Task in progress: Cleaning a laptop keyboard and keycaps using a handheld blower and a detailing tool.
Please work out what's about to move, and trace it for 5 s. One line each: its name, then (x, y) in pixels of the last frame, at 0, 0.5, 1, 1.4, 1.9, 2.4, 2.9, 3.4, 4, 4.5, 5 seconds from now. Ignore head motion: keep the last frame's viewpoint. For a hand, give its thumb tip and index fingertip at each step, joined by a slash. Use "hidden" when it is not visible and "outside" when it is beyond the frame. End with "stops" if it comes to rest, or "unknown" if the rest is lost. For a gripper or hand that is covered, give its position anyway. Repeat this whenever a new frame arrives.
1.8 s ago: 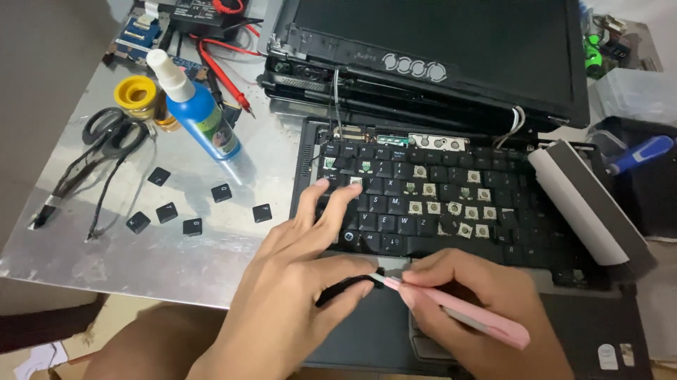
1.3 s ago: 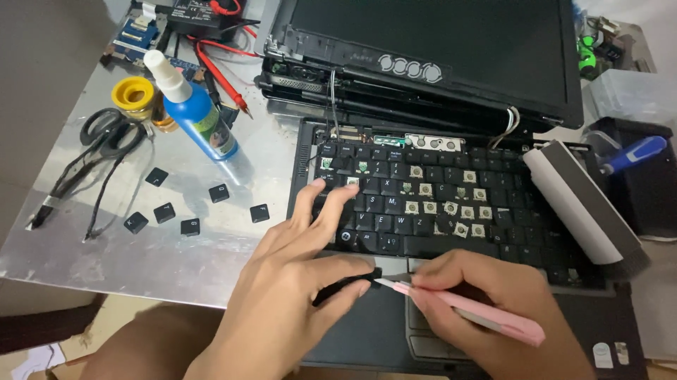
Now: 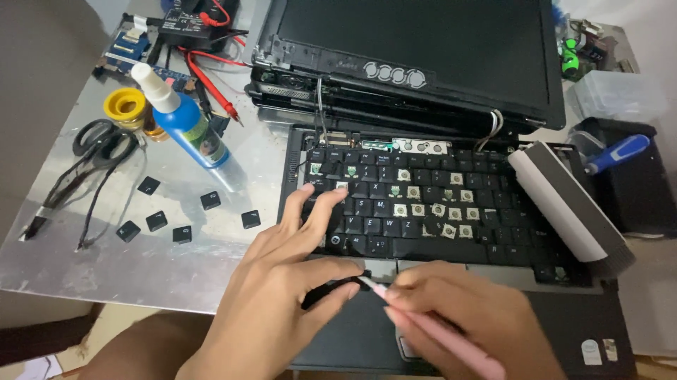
pink detailing tool: (436, 330) (439, 330) (434, 326) (424, 316) (446, 322) (444, 299) (446, 304) (455, 305) (442, 308) (449, 309) (444, 314)
left hand: (352, 288)/(359, 273) (351, 288)/(356, 277) (352, 288)/(358, 275) (357, 292)/(360, 292) (359, 297)/(364, 282) (357, 294)/(366, 280) (358, 297)/(362, 283) stops
right hand: (398, 326)/(398, 306) (402, 324)/(391, 312) (392, 319)/(392, 313) (384, 310)/(377, 306) (399, 316)/(391, 309) (398, 290)/(391, 288) (401, 297)/(395, 298) (412, 298)/(399, 292) (397, 301)/(392, 294) (403, 302)/(397, 292) (398, 306)/(392, 293)

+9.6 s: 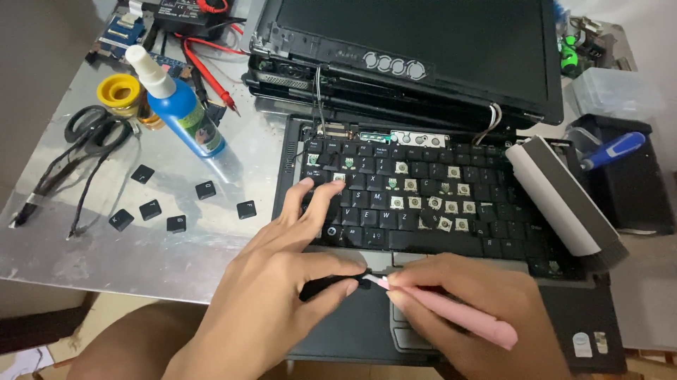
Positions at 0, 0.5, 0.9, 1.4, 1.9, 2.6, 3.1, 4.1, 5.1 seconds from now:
pink detailing tool: (444, 308) (430, 312) (431, 311) (438, 310) (453, 310) (456, 305) (461, 309) (433, 308) (437, 313)
right hand: (398, 299)/(388, 281) (386, 299)/(378, 288) (388, 298)/(381, 284) (393, 302)/(382, 279) (405, 306)/(395, 285) (408, 306)/(396, 286) (409, 310)/(396, 289) (390, 305)/(379, 293) (398, 308)/(389, 292)

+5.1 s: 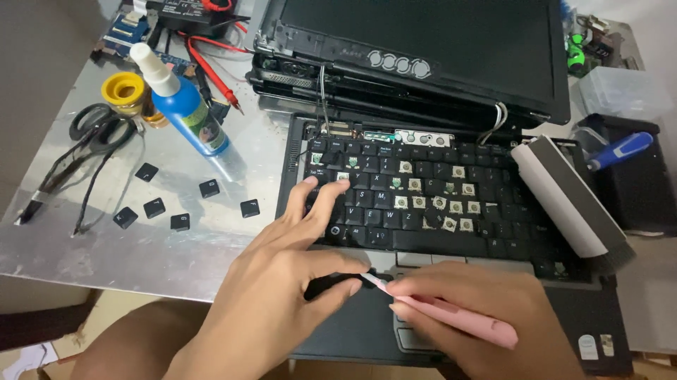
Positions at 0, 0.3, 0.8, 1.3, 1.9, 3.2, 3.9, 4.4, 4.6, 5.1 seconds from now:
pink detailing tool: (441, 312) (431, 314) (440, 302) (443, 305) (454, 302) (452, 309) (451, 307) (458, 310) (445, 311) (448, 308)
right hand: (401, 308)/(393, 292) (393, 308)/(380, 297) (394, 299)/(389, 279) (398, 304)/(390, 281) (405, 296)/(400, 279) (405, 305)/(396, 285) (401, 298)/(393, 278) (406, 303)/(397, 282) (399, 303)/(390, 280) (399, 297)/(391, 278)

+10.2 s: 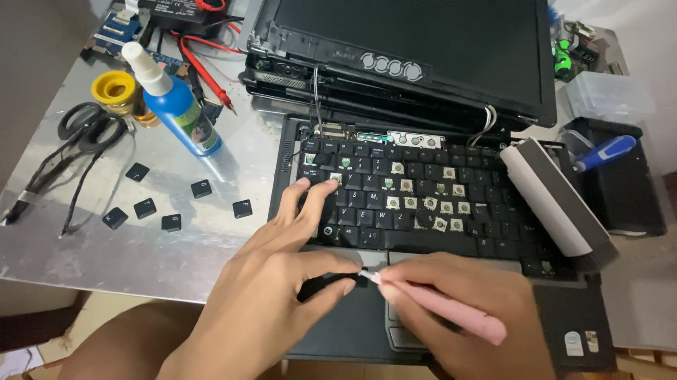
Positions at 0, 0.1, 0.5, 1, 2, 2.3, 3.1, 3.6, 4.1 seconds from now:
pink detailing tool: (436, 304) (435, 311) (442, 303) (437, 306) (441, 307) (431, 302) (421, 309) (445, 310) (451, 303)
right hand: (387, 290)/(382, 276) (391, 300)/(377, 288) (392, 290)/(387, 279) (391, 299)/(387, 283) (392, 294)/(384, 281) (386, 290)/(384, 281) (378, 297)/(374, 283) (398, 308)/(382, 285) (408, 306)/(405, 294)

